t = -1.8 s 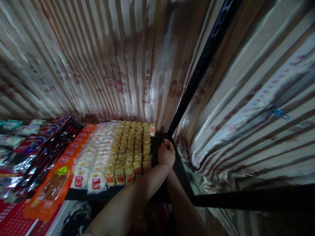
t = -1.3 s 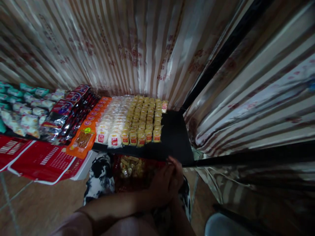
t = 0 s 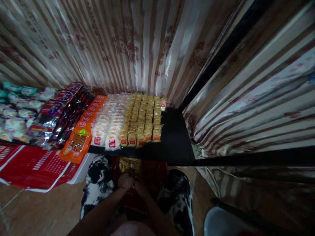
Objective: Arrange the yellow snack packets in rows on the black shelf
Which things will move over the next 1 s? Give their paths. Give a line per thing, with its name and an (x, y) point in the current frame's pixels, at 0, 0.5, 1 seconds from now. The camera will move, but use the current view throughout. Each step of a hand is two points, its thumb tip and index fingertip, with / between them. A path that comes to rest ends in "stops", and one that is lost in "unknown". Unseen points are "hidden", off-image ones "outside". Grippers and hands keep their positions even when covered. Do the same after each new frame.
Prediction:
yellow snack packet: hidden (135, 183) (142, 173)
left hand: (133, 179)/(134, 177) (135, 168)/(137, 167) (139, 170)/(144, 167)

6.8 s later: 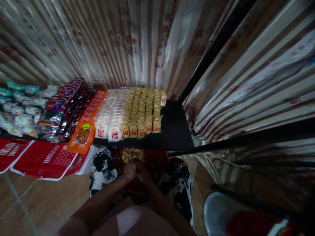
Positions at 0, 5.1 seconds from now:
left hand: (136, 170)/(138, 165) (154, 170)/(157, 166)
right hand: (136, 171)/(133, 167) (155, 164)/(150, 159)

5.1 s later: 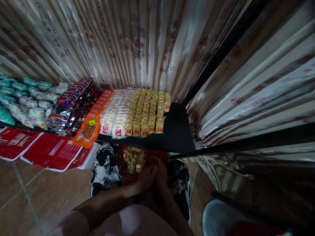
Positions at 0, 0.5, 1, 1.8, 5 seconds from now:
yellow snack packet: hidden hidden (139, 169) (148, 154) (167, 109)
right hand: (156, 164)/(151, 158) (145, 173)/(144, 173) (144, 180)/(141, 176) (157, 160)/(155, 154) (175, 138)/(174, 132)

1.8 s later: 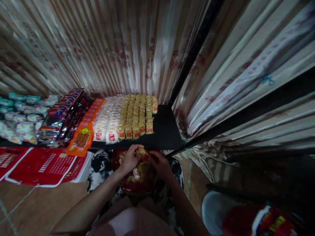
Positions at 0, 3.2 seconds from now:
yellow snack packet: (141, 153) (155, 111)
left hand: (141, 155)/(143, 148) (165, 145)/(163, 136)
right hand: (149, 157)/(148, 153) (163, 135)/(163, 131)

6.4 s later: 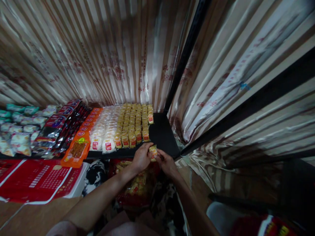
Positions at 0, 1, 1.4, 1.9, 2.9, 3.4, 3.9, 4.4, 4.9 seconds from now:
yellow snack packet: (153, 152) (152, 120) stops
yellow snack packet: hidden hidden hidden hidden hidden hidden (140, 172) (142, 171) (144, 166)
right hand: (155, 155)/(153, 149) (150, 127)/(150, 123) (153, 123)/(153, 120) (152, 123)/(152, 122) (149, 173)/(143, 172) (147, 180)/(144, 175) (146, 170)/(142, 169) (145, 170)/(142, 166) (147, 170)/(146, 166)

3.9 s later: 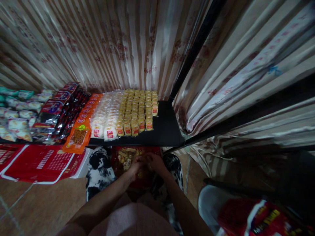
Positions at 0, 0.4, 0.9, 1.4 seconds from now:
yellow snack packet: (143, 159) (145, 158) (147, 153) (149, 149)
left hand: (146, 163)/(144, 159) (146, 159)/(145, 151) (146, 158)/(148, 146) (147, 152)/(142, 146)

